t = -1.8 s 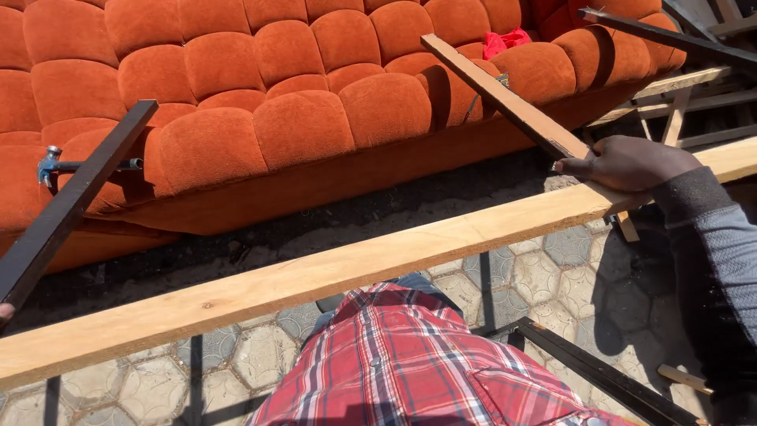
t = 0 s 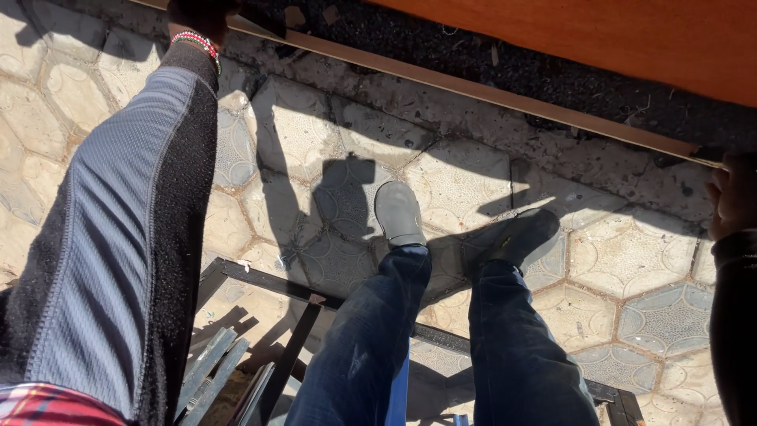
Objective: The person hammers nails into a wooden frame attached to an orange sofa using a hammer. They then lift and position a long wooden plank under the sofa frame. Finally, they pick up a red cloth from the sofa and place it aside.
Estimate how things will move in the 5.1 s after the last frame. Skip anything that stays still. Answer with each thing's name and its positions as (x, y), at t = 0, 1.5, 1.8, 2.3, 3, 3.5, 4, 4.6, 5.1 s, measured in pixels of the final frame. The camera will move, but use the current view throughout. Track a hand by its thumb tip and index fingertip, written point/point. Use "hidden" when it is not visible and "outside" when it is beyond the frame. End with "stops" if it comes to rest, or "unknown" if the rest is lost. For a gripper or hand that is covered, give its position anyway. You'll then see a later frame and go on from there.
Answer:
long wooden plank: (438, 80) outside stops
left hand: (214, 8)/(221, 10) (426, 264)/(419, 233) (406, 235)/(392, 198) (470, 316)/(470, 283) (582, 321)/(577, 287) (756, 310)/outside (720, 275)/(681, 208) (667, 358)/(655, 333) (576, 359)/(569, 341)

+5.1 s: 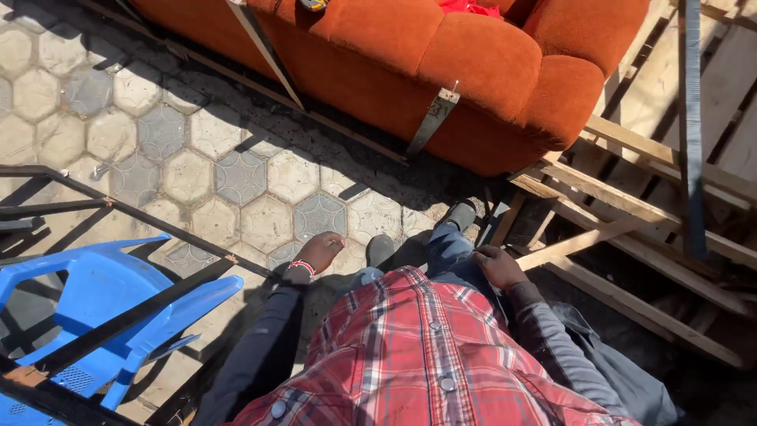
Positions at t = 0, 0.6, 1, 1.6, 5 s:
left hand: (358, 253)/(360, 249) (371, 247)/(372, 247) (498, 132)/(476, 116) (505, 152)/(479, 131) (348, 47)/(366, 70)
right hand: (487, 264)/(485, 259) (487, 236)/(486, 237) (508, 195)/(507, 195) (532, 153)/(520, 169) unknown

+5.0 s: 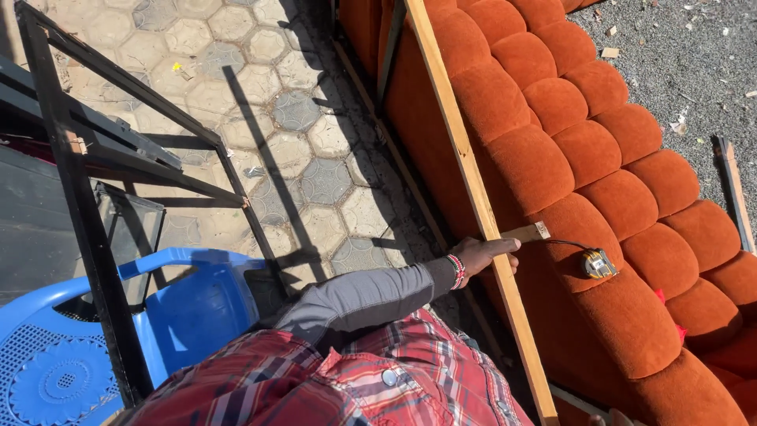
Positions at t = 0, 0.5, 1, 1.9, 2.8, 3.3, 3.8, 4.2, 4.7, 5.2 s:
long wooden plank: (475, 189) (462, 168) (473, 172) (472, 202) (471, 203) (476, 214) (485, 209) (497, 223) (515, 171) (515, 171)
left hand: (527, 242)/(523, 262) (503, 270)/(473, 267) (428, 114)/(404, 130) (427, 83)/(411, 98) (410, 99)/(404, 109) (410, 102)/(395, 115) (415, 106)/(398, 119) (414, 95)/(397, 111) (422, 115)/(414, 114) (564, 229)/(561, 227)

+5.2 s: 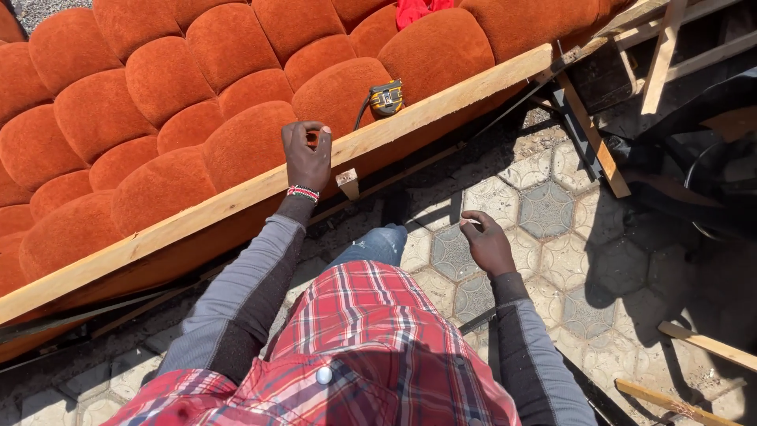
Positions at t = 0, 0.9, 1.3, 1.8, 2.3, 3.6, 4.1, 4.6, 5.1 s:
red cloth: (422, 9) (422, 9) (389, 14) (387, 22) (390, 38) (399, 17) (406, 21) stops
metal nails: hidden hidden hidden (392, 52) (392, 54) hidden hidden outside (479, 2)
left hand: (324, 127)/(321, 127) (397, 61)/(397, 64) (387, 62)/(385, 60) (387, 57)/(386, 59) (393, 56)/(389, 57) (393, 63)/(392, 61) (395, 64)/(394, 61) (396, 63)/(395, 66) outside
right hand: (463, 224)/(462, 215) (408, 46)/(405, 50) (397, 64)/(386, 72) (403, 49)/(399, 41) (396, 70)/(395, 68) (419, 20)/(419, 18) (422, 60)/(432, 64) outside (485, 16)/(484, 24)

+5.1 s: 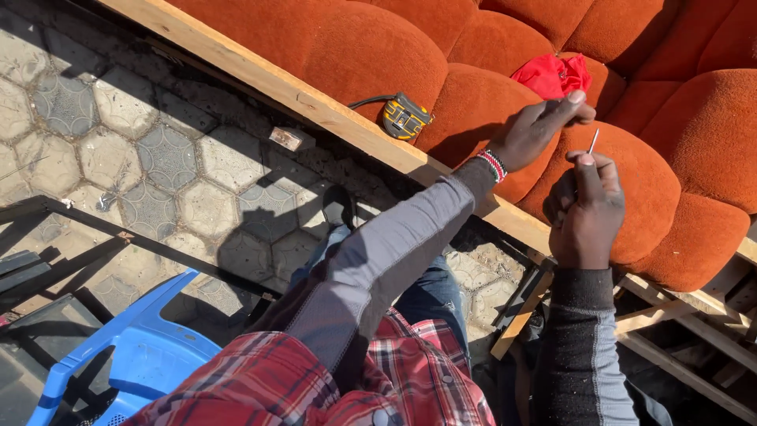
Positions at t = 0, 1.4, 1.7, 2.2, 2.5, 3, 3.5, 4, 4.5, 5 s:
long wooden plank: (225, 57) (225, 57) (225, 57) (225, 57) (225, 57) (197, 1) (184, 28) (233, 147) (163, 80) (164, 71)
metal nails: (594, 141) hidden hidden hidden outside outside outside outside outside outside
left hand: (580, 95)/(597, 119) (157, 148)/(162, 157) (113, 124)/(109, 113) outside outside outside outside outside outside outside
right hand: (582, 157)/(572, 161) (185, 119)/(194, 124) (151, 4)/(135, 11) (3, 21)/outside outside outside (104, 20)/(116, 1) (89, 49)/(117, 27) (50, 13)/(74, 19) (46, 9)/(71, 10)

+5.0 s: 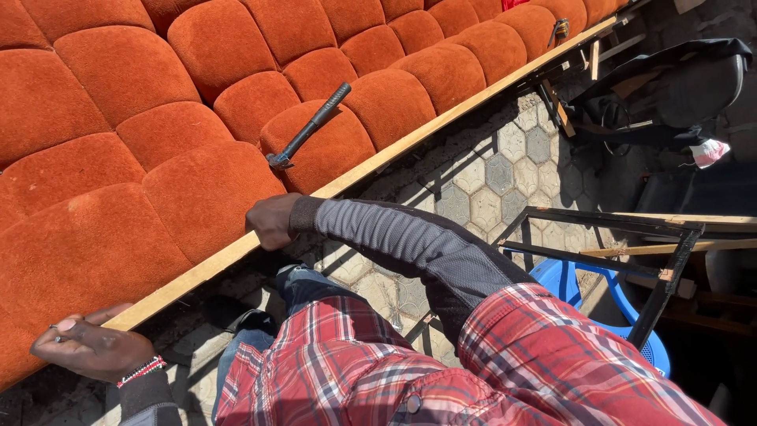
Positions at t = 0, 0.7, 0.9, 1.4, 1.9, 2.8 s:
long wooden plank: (373, 162) (379, 155) (372, 162) (351, 161) (369, 159) (410, 162)
metal nails: (57, 333) (80, 311) (85, 308) (107, 271) (92, 310) (114, 308)
left hand: (56, 323)/(71, 325) (82, 307)/(95, 310) (85, 300)/(99, 307) (109, 269)/(120, 272) (89, 309)/(106, 305) (146, 282)/(159, 278)
right hand: (268, 233)/(251, 235) (275, 225)/(263, 226) (281, 222)/(263, 221) (276, 219)/(261, 215) (271, 231)/(256, 220) (301, 231)/(292, 217)

